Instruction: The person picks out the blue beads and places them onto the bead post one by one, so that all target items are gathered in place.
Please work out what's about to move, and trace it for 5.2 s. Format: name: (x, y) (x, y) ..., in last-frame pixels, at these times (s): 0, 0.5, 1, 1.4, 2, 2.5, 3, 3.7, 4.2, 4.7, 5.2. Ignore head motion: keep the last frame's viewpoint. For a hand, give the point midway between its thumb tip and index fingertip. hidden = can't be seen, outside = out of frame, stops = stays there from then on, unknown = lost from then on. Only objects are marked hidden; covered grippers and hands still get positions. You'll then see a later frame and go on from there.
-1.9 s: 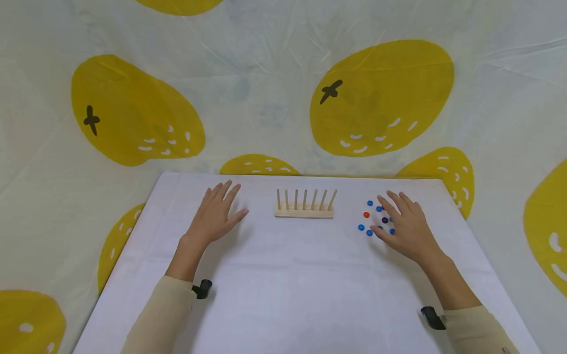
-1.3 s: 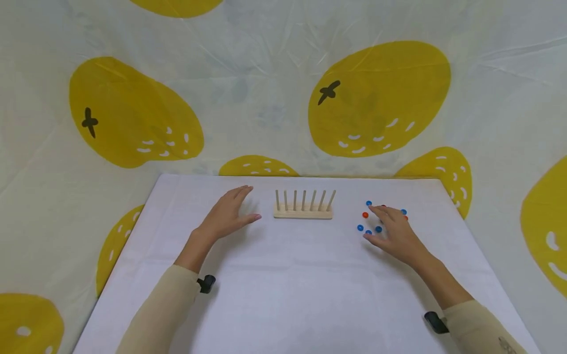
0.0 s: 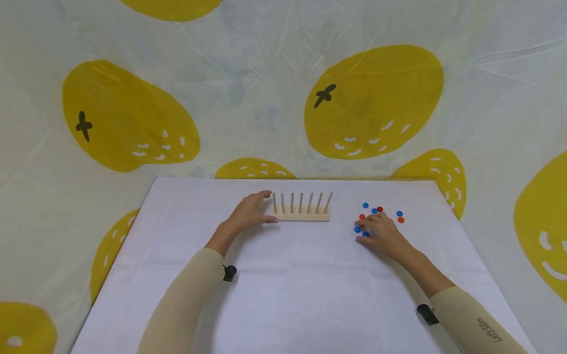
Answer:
blue bead: (357, 229) (357, 229) (357, 229) (357, 230) (357, 229) (355, 222) (345, 207) (324, 193) (298, 189) (282, 191) (273, 193)
right hand: (362, 233) (362, 233) (363, 233) (363, 233) (363, 233) (360, 225) (350, 209) (329, 194) (303, 191) (287, 193) (277, 195)

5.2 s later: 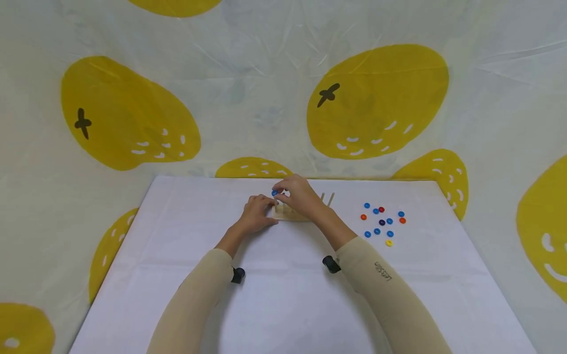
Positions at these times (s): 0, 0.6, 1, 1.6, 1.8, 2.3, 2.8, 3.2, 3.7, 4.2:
blue bead: (275, 193) (275, 194) (275, 195) (276, 211) stops
right hand: (279, 194) (281, 196) (282, 196) (287, 194) (294, 193) (324, 195) (355, 206) (369, 221) (372, 235) (372, 236)

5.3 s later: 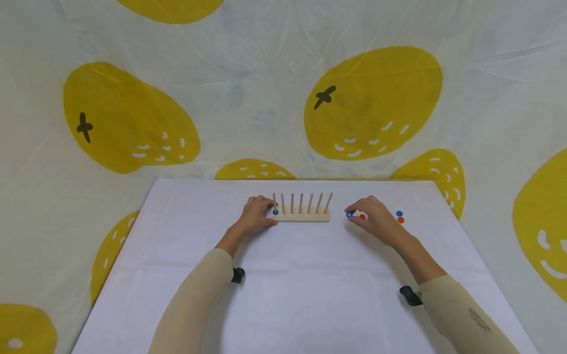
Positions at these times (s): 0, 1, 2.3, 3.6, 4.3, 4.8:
blue bead: (350, 214) (303, 192) (274, 194) (275, 211) stops
right hand: (354, 217) (308, 193) (278, 196) (283, 195) (320, 196) (356, 211)

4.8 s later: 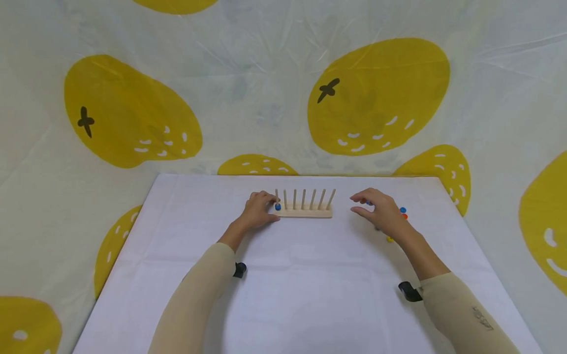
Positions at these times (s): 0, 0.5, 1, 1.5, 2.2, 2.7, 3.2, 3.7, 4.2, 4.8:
blue bead: (378, 228) (378, 228) (378, 228) (378, 226) (378, 225) (368, 215) (344, 204) (320, 193) (299, 184) (280, 186)
right hand: (359, 206) (379, 222) (384, 229) (385, 230) (384, 227) (373, 219) (350, 207) (326, 195) (304, 186) (285, 188)

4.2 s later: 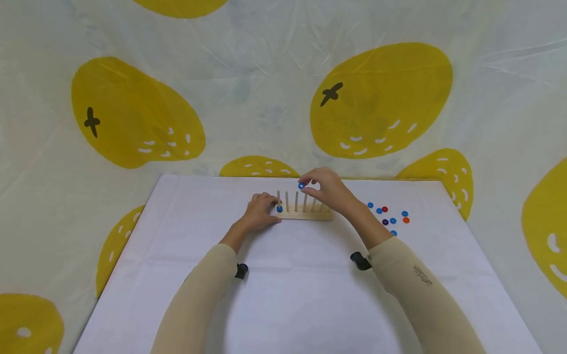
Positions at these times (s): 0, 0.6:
blue bead: (301, 186) (282, 188)
right hand: (306, 188) (287, 190)

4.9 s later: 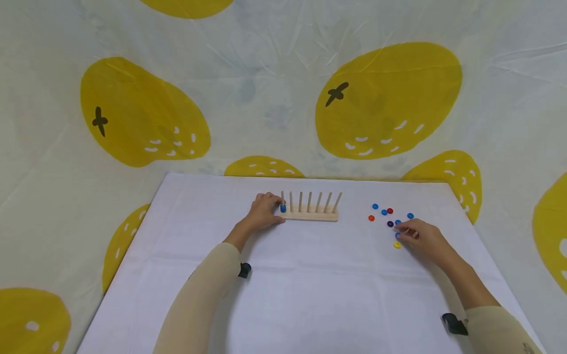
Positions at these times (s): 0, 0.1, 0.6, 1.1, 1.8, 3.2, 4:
blue bead: (399, 235) (399, 235) (399, 235) (399, 235) (384, 215) (308, 187) (284, 190)
right hand: (403, 235) (404, 236) (403, 238) (405, 237) (390, 218) (312, 189) (288, 192)

